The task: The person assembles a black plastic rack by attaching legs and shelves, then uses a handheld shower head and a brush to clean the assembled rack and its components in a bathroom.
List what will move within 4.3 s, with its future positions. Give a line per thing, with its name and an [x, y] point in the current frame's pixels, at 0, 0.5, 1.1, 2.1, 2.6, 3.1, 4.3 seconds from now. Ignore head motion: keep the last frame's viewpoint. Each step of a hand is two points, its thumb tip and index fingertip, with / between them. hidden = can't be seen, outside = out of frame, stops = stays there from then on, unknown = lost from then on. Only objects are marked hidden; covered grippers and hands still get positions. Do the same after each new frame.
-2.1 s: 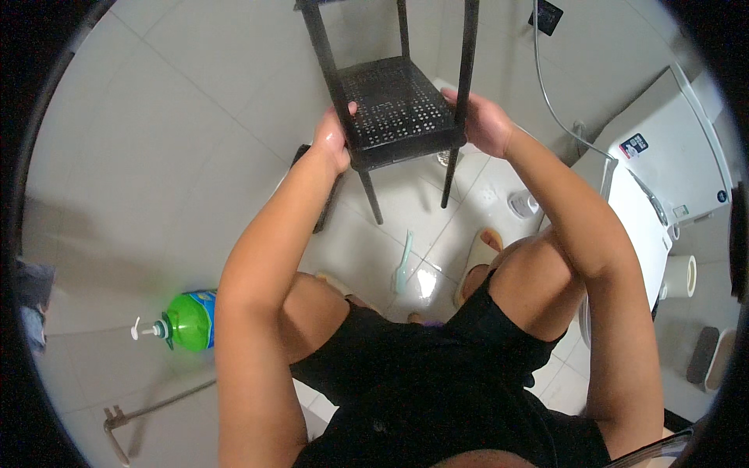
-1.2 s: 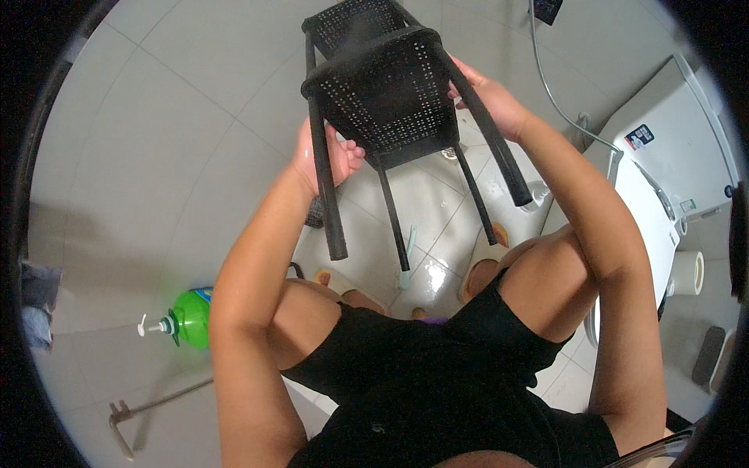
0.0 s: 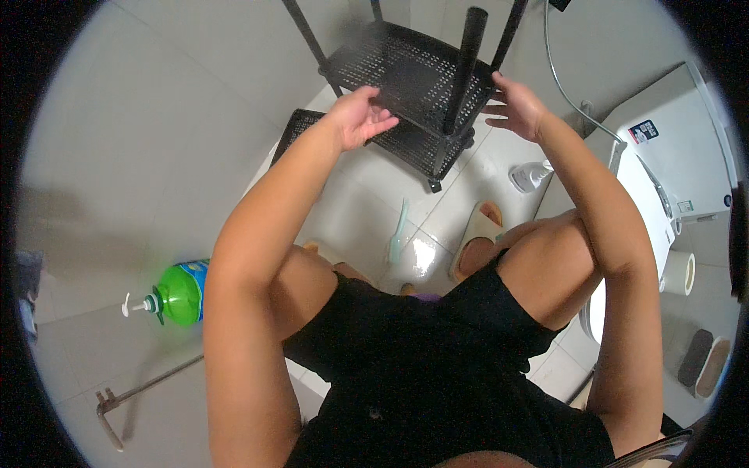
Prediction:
black plastic rack with legs: [410, 91] [413, 121] stops
black perforated shelf tray: [295, 135] [295, 135] [302, 153] [267, 126] [336, 199] [292, 191] [279, 196]
left hand: [378, 92]/[386, 100] [412, 150]/[410, 166] [300, 190]/[297, 200] [229, 145]/[233, 137] [308, 185]/[311, 179] [271, 171]/[275, 176] [286, 194]/[276, 186]
right hand: [494, 75]/[481, 86] [493, 119]/[499, 122] [511, 101]/[514, 104] [578, 32]/[566, 16] [389, 205]/[380, 156] [322, 207]/[323, 183] [316, 186]/[318, 195]

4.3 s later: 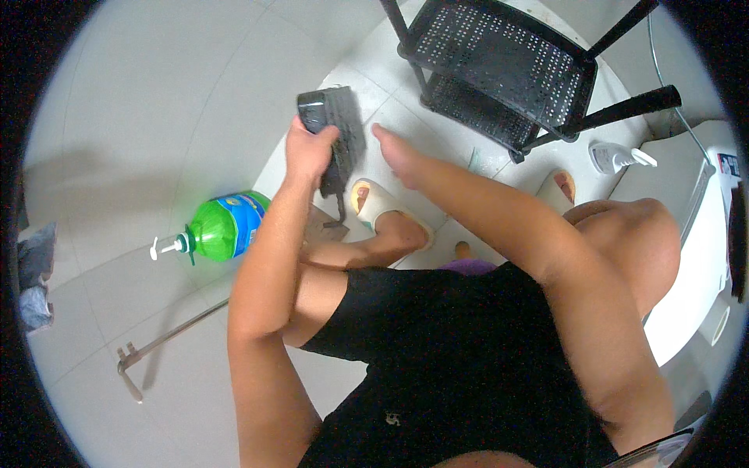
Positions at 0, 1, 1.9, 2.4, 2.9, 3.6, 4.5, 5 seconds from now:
black plastic rack with legs: [497, 76] [497, 76] [497, 76] [497, 76] [497, 76] [496, 52] [463, 27] [463, 27]
black perforated shelf tray: [328, 135] [328, 129] [303, 111] outside hidden hidden hidden hidden
left hand: [337, 131]/[326, 121] [334, 129]/[328, 116] [307, 94]/[302, 89] outside outside [378, 24]/[381, 14] outside outside
right hand: [374, 124]/[375, 132] [387, 119]/[390, 128] [312, 156]/[332, 101] [276, 45]/outside unknown

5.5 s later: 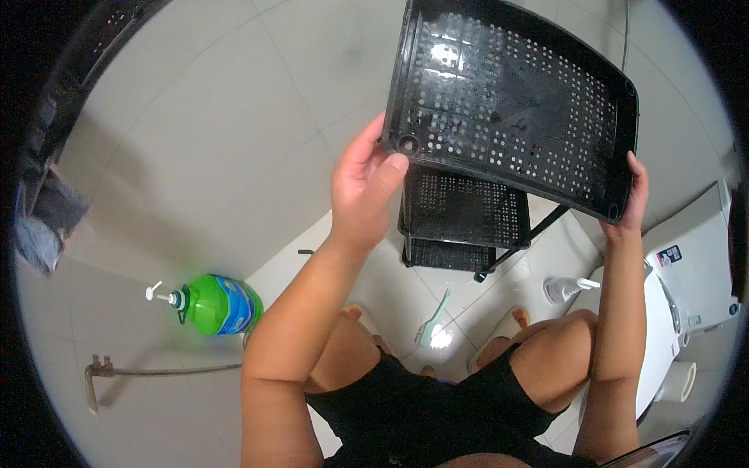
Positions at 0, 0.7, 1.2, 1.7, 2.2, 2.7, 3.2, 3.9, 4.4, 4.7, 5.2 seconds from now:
black plastic rack with legs: [462, 216] [475, 208] [391, 163] [376, 160] stops
black perforated shelf tray: [513, 103] [569, 129] [535, 137] [515, 146] [457, 178] [422, 212] [418, 218] [455, 230] [478, 217] [479, 220] [490, 159]
mint green scrub brush: [434, 318] [434, 318] [434, 318] [434, 318] [434, 318] [434, 318] [427, 322] [555, 166] [566, 169] [577, 165] [618, 179]
left hand: [397, 155]/[388, 110] [417, 209]/[416, 208] [346, 163]/[339, 165] [459, 150]/[466, 151] [438, 164]/[419, 158] [423, 165]/[408, 149] [400, 194]/[399, 180] [446, 191]/[458, 180] [472, 179]/[491, 173] [480, 169]/[473, 137] [467, 220]/[474, 207]
right hand: [628, 153]/[605, 141] [640, 165]/[624, 153] [629, 168]/[614, 160] [548, 197]/[543, 185] [662, 252]/[657, 250] [475, 310]/[464, 305] [455, 316]/[450, 314] [535, 186]/[533, 192] [533, 200]/[552, 202] [546, 194]/[565, 197] [593, 168]/[594, 184]

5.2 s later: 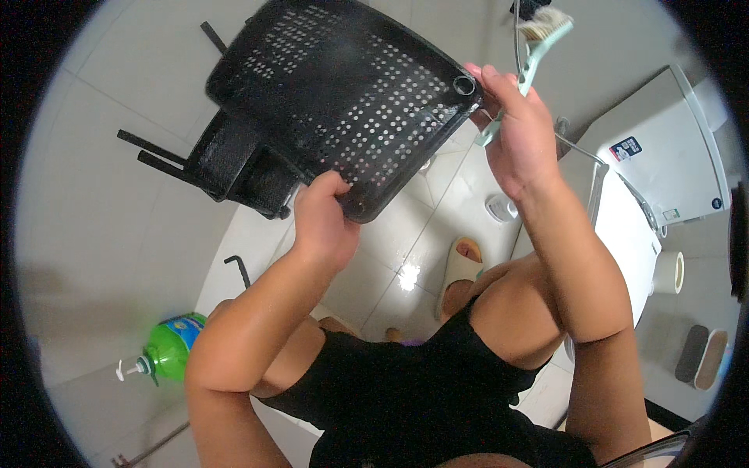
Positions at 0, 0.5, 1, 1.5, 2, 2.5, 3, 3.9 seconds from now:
black perforated shelf tray: [342, 99] [288, 88] [280, 98] [340, 56] [301, 79] [303, 81] stops
mint green scrub brush: [529, 70] [497, 81] [483, 46] [454, 46] [433, 100] [412, 158] [424, 168] [422, 177]
left hand: [343, 180]/[352, 159] [326, 173]/[312, 142] [283, 170]/[299, 148] [307, 126]/[359, 118] [354, 134]/[360, 119] [339, 130]/[354, 127] [339, 131]/[356, 127] [346, 131]/[361, 127]
right hand: [488, 65]/[497, 85] [441, 104]/[467, 119] [494, 75]/[472, 100] [410, 79]/[420, 91] [459, 138]/[452, 103] [451, 192]/[432, 151] [464, 201]/[446, 156] [464, 212]/[446, 166]

